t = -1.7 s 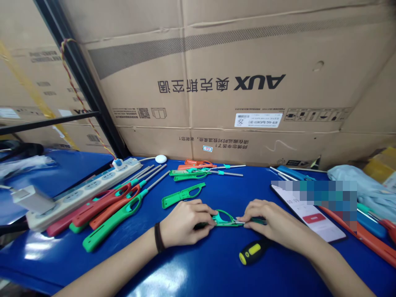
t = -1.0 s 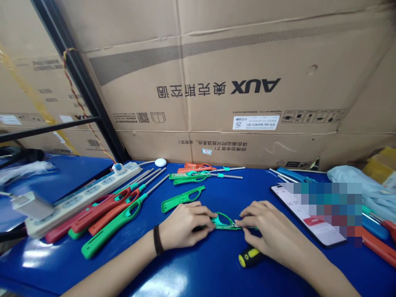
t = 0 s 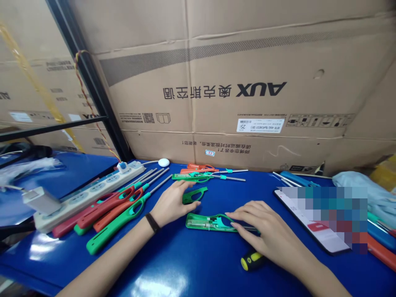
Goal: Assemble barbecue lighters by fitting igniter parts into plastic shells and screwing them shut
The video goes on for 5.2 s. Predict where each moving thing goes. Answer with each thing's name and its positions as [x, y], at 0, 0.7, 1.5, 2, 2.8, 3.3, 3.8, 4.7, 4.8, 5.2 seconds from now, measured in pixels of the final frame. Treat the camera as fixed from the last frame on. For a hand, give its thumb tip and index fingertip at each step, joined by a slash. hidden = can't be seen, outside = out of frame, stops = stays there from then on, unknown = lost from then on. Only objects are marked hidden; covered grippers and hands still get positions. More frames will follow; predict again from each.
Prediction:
green plastic shell cover: [191, 196] [205, 202] [215, 213] [218, 218] stops
left hand: [200, 203]/[197, 188] [212, 206]/[204, 195] [216, 227]/[217, 203] [219, 231]/[218, 217] [221, 235]/[219, 217] [221, 234]/[219, 213] [192, 228]/[200, 212] [195, 232]/[199, 214] [195, 230]/[198, 214] [200, 224]/[196, 217]
right hand: [236, 224]/[226, 218] [240, 213]/[234, 190] [241, 223]/[236, 217] [245, 213]/[240, 193] [240, 222]/[236, 214] [231, 229]/[225, 216] [235, 229]/[227, 213] [234, 226]/[229, 225] [235, 225]/[229, 224] [231, 228]/[228, 223]

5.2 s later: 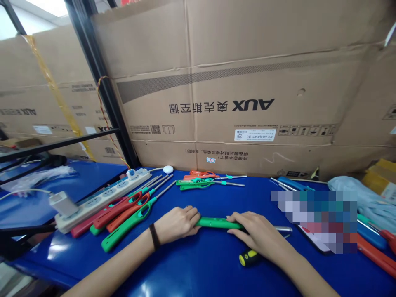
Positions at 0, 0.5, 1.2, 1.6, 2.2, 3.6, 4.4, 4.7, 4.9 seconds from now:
green barbecue lighter body with metal nozzle: [224, 224] [225, 219] [235, 207] [231, 219] [221, 218] [223, 220] [223, 226] [218, 227] [217, 227]
green plastic shell cover: [217, 222] [218, 216] [227, 202] [224, 216] [215, 216] [217, 220] [220, 225] [215, 227] [215, 227]
black and yellow screwdriver: [250, 258] [250, 258] [250, 258] [250, 258] [250, 258] [250, 258] [216, 197] [204, 192] [203, 192]
left hand: [202, 226]/[198, 221] [210, 221]/[198, 220] [203, 200]/[197, 204] [189, 213]/[188, 202] [191, 207]/[186, 208] [198, 216]/[198, 221] [208, 240]/[203, 223] stops
right hand: [231, 231]/[228, 225] [234, 221]/[230, 221] [242, 207]/[237, 201] [235, 218]/[236, 215] [232, 215]/[221, 210] [238, 241]/[239, 233] [217, 195]/[219, 188] [203, 191]/[207, 183] [202, 194]/[206, 184]

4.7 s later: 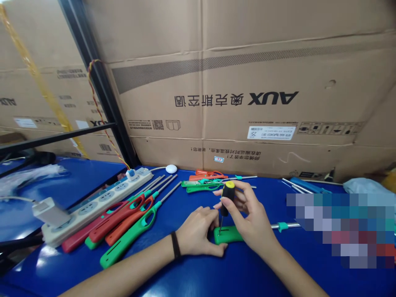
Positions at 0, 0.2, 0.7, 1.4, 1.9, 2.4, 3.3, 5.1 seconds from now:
green barbecue lighter body with metal nozzle: [234, 235] [233, 235] [232, 235] [231, 235] [224, 234] [228, 235] hidden [223, 231]
green plastic shell cover: [230, 234] [230, 234] [229, 234] [228, 235] [221, 234] [225, 234] hidden [220, 232]
black and yellow screwdriver: [226, 200] [226, 201] [226, 202] [222, 205] [221, 202] [216, 204] [216, 206] [221, 201]
right hand: [223, 198]/[226, 188] [222, 203]/[225, 189] [221, 203]/[225, 191] [228, 196]/[217, 194] [214, 192]/[222, 191] [220, 185]/[209, 192] [211, 197]/[212, 197] [218, 192]/[218, 190]

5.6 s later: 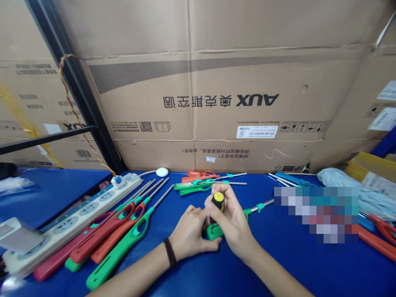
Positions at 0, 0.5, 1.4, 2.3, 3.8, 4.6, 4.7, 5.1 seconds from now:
green barbecue lighter body with metal nozzle: [218, 230] [214, 230] [232, 221] [232, 210] [229, 212] [235, 199] [237, 200] [233, 205]
green plastic shell cover: [215, 231] [213, 231] [227, 223] [227, 214] [226, 219] hidden hidden hidden
black and yellow screwdriver: [217, 203] [218, 208] [280, 233] [303, 245] stops
left hand: [220, 241]/[215, 223] [220, 240]/[214, 223] [225, 228]/[209, 236] [220, 220]/[213, 235] [218, 218]/[220, 233] [237, 255]/[239, 254] [236, 253]/[239, 254] [237, 250]/[236, 253]
right hand: [213, 198]/[214, 195] [205, 197]/[219, 197] [260, 226]/[261, 222] [241, 181]/[238, 184] [245, 185]/[232, 176] [232, 204]/[232, 199] [228, 207]/[234, 201] [223, 211]/[236, 211]

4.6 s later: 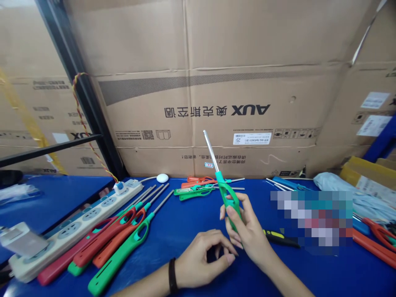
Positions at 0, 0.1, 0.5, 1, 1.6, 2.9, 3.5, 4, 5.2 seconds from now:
green barbecue lighter body with metal nozzle: [230, 202] [232, 203] [230, 208] [228, 209] [215, 216] [239, 202] [236, 205] [222, 208] [126, 220]
left hand: [234, 257]/[236, 257] [233, 255]/[236, 257] [234, 253]/[233, 256] [233, 254]/[231, 260] [214, 224]/[215, 230] [200, 212]/[207, 221] [203, 212]/[208, 223] [203, 211]/[208, 222] [134, 213]/[132, 216]
right hand: [227, 207]/[228, 202] [224, 209]/[230, 204] [220, 214]/[232, 214] [219, 213]/[226, 214] [216, 215]/[216, 203] [225, 208]/[227, 209] [222, 210]/[226, 210] [223, 210]/[219, 201] [199, 268]/[184, 239]

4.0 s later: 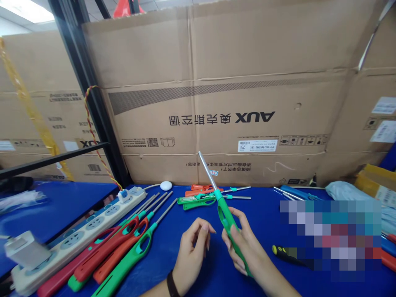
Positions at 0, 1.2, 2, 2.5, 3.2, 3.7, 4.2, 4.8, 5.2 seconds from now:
green barbecue lighter body with metal nozzle: [228, 221] [128, 231] [117, 238] stops
green plastic shell cover: [198, 204] [198, 204] [206, 207] [211, 221] [213, 277] stops
green plastic shell base: [197, 199] [197, 199] [210, 200] [210, 212] [215, 228] [218, 230] [217, 236] [216, 235] [214, 239]
metal nozzle with teal collar and igniter wire: [231, 196] [231, 196] [232, 197] [238, 209] [256, 218] [248, 212] [253, 215] stops
small clear fuel tank: hidden hidden hidden hidden [201, 227] [196, 229] [195, 223] [196, 216] [197, 216]
small teal trigger piece: hidden hidden hidden [207, 207] [217, 221] [214, 227] [222, 232] stops
left hand: [208, 223]/[213, 235] [137, 223]/[135, 227] [210, 212]/[197, 203] [203, 226]/[208, 221] [209, 238]/[211, 222] [211, 233]/[208, 230] [206, 226]/[205, 220] [200, 227]/[199, 226] [201, 229]/[199, 231]
right hand: [229, 223]/[224, 213] [204, 288]/[188, 254] [233, 210]/[226, 201] [232, 210]/[230, 211] [242, 212]/[244, 216] [245, 213]/[237, 207] [231, 240]/[229, 239] [229, 235]/[227, 239] [225, 233]/[225, 233]

